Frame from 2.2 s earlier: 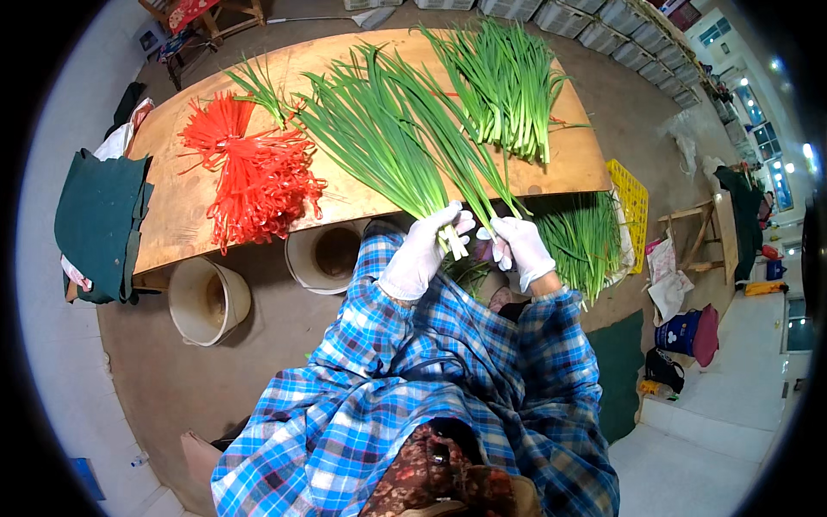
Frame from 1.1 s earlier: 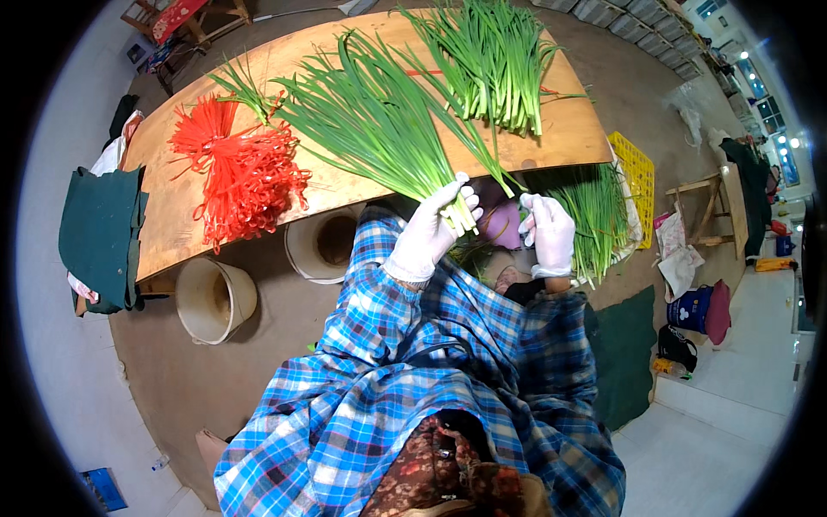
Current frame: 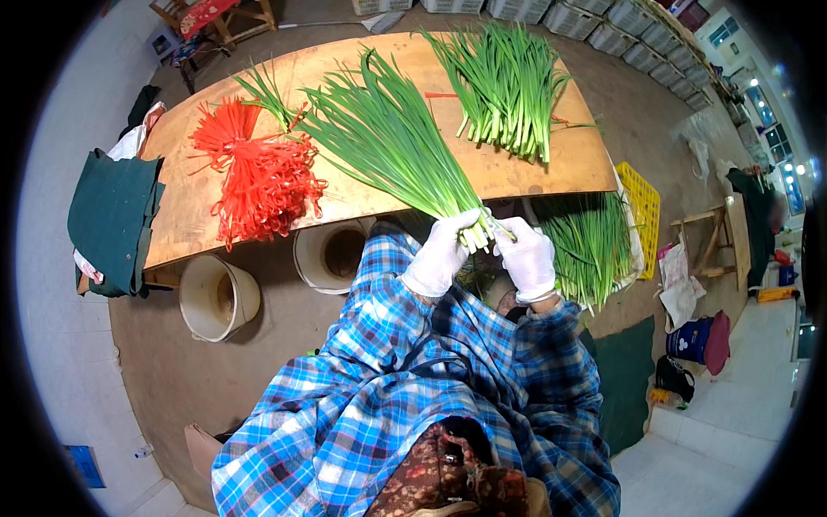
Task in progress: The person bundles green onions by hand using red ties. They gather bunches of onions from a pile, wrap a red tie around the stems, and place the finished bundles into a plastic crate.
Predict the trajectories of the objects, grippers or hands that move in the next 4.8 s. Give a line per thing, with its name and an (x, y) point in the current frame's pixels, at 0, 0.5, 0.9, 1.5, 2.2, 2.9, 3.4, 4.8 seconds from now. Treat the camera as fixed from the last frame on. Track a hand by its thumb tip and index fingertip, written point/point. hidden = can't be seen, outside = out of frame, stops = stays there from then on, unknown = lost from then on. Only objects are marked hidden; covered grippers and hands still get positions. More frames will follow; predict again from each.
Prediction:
bunch of trimmed green onions: (403, 155) (406, 157) (401, 158) (407, 181) (377, 156) (465, 38) (510, 21) (499, 90)
left hand: (473, 213)/(481, 205) (469, 210)/(479, 199) (457, 215)/(472, 209) (473, 277)/(489, 278) (434, 210)/(441, 202) (481, 89)/(466, 55) (522, 1)/(529, 7) (499, 63)/(460, 26)
right hand: (497, 229)/(499, 227) (503, 289)/(508, 291) (490, 214)/(479, 216) (433, 229)/(421, 229) (427, 255)/(435, 217) (442, 120)/(455, 88) (491, 48)/(492, 40) (566, 133)/(558, 137)

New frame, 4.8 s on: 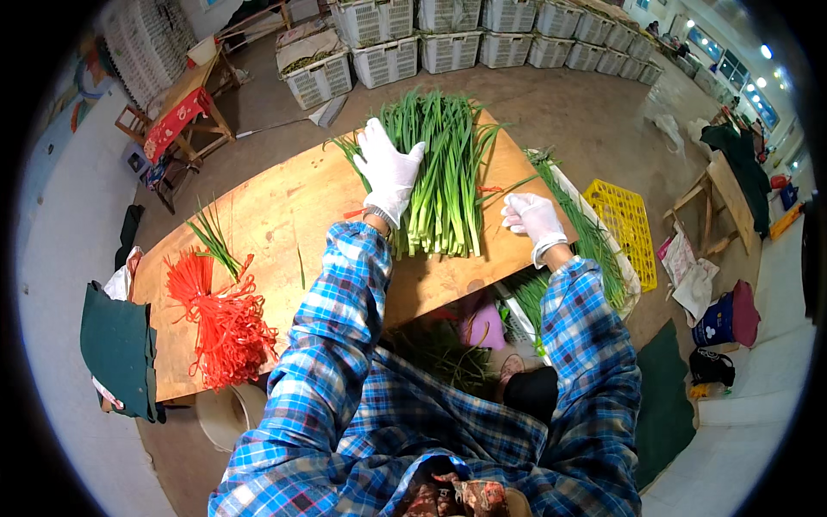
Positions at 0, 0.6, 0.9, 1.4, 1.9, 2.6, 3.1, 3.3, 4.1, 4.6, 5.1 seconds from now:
bunch of untrimmed green onions: hidden hidden hidden hidden (557, 291) (578, 279) (600, 270) (635, 253) (775, 108) (499, 68) (293, 159)
left hand: (421, 145)/(371, 119) (449, 174)/(391, 143) (441, 172)/(388, 143) (420, 158)/(390, 139) (457, 205)/(444, 125) (560, 339)/(579, 328) (560, 336)/(574, 323) (557, 340)/(574, 326) (607, 312)/(614, 249) (416, 218)/(456, 181) (268, 262)/(276, 236)
right hand: (510, 195)/(505, 201) (443, 200)/(453, 185) (438, 197)/(449, 181) (467, 212)/(471, 194) (569, 350)/(597, 325) (604, 324)/(611, 306) (623, 310)/(623, 309) (667, 293)/(666, 292) unknown

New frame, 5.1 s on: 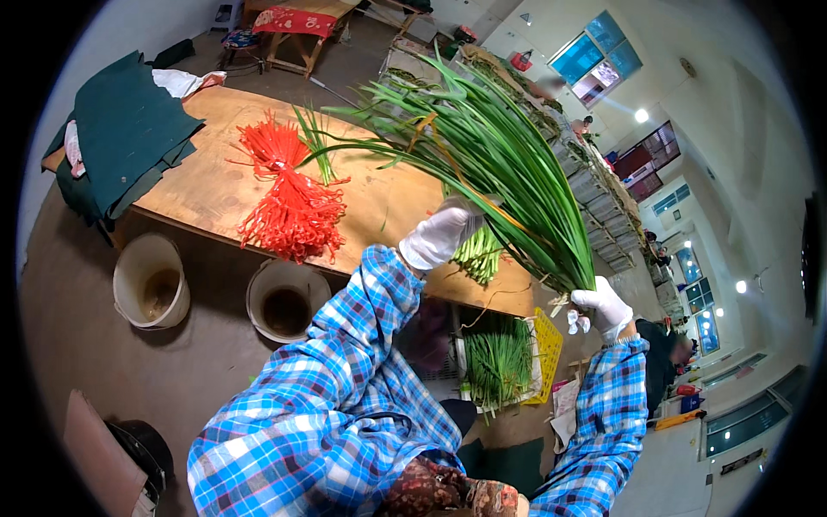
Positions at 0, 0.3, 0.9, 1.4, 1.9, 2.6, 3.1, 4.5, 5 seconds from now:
bunch of untrimmed green onions: (507, 174) (453, 165) (431, 197) (432, 182) (431, 182) (398, 207) (401, 215) (411, 216) (410, 219)
left hand: (481, 201)/(489, 195) (444, 173)/(456, 169) (433, 163)/(445, 162) (449, 167)/(464, 162) (451, 173)/(458, 167) (403, 176)/(411, 170) (413, 195)/(417, 184) (417, 184)/(422, 180) (416, 169)/(422, 176)
right hand: (573, 294)/(570, 298) (525, 283)/(511, 289) (495, 287)/(482, 284) (465, 247)/(471, 225) (453, 235)/(457, 228) (525, 283)/(521, 288) (432, 280)/(433, 255) (436, 313)/(438, 294) (462, 275)/(460, 278)

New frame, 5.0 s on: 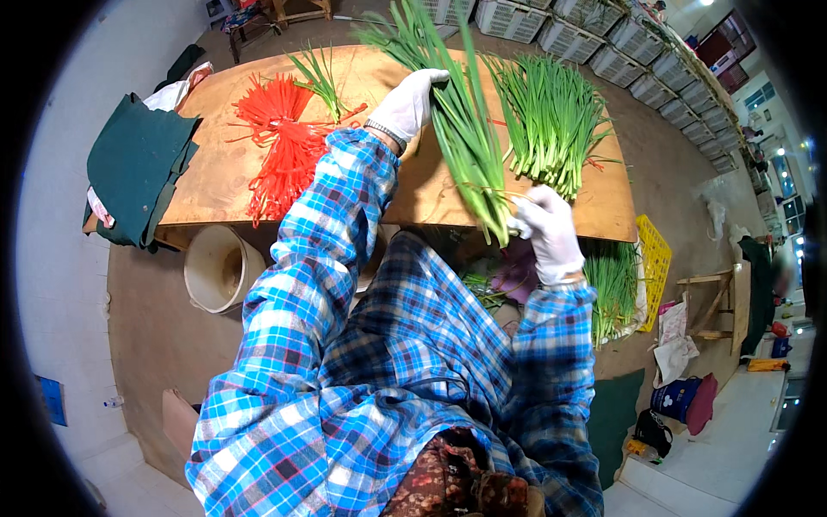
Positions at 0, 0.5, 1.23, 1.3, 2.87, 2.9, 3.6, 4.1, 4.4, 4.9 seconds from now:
bunch of untrimmed green onions: (461, 129) (449, 129) (445, 136) (455, 138) (452, 143) (452, 143) (440, 139) stops
left hand: (440, 70)/(450, 76) (427, 78)/(436, 83) (421, 87)/(427, 85) (430, 86)/(436, 87) (420, 87)/(413, 89) (419, 85)/(401, 85) (454, 185)/(463, 198) (474, 197)/(484, 203) (463, 195)/(475, 200) (455, 190)/(470, 200)
right hand: (518, 202)/(516, 206) (547, 300)/(549, 306) (490, 199)/(496, 199) (505, 195)/(508, 198) (522, 164)/(520, 165) (521, 163)/(519, 164) (513, 183)/(510, 191) (505, 188)/(509, 199) (537, 168)/(525, 173) (524, 250)/(519, 244)

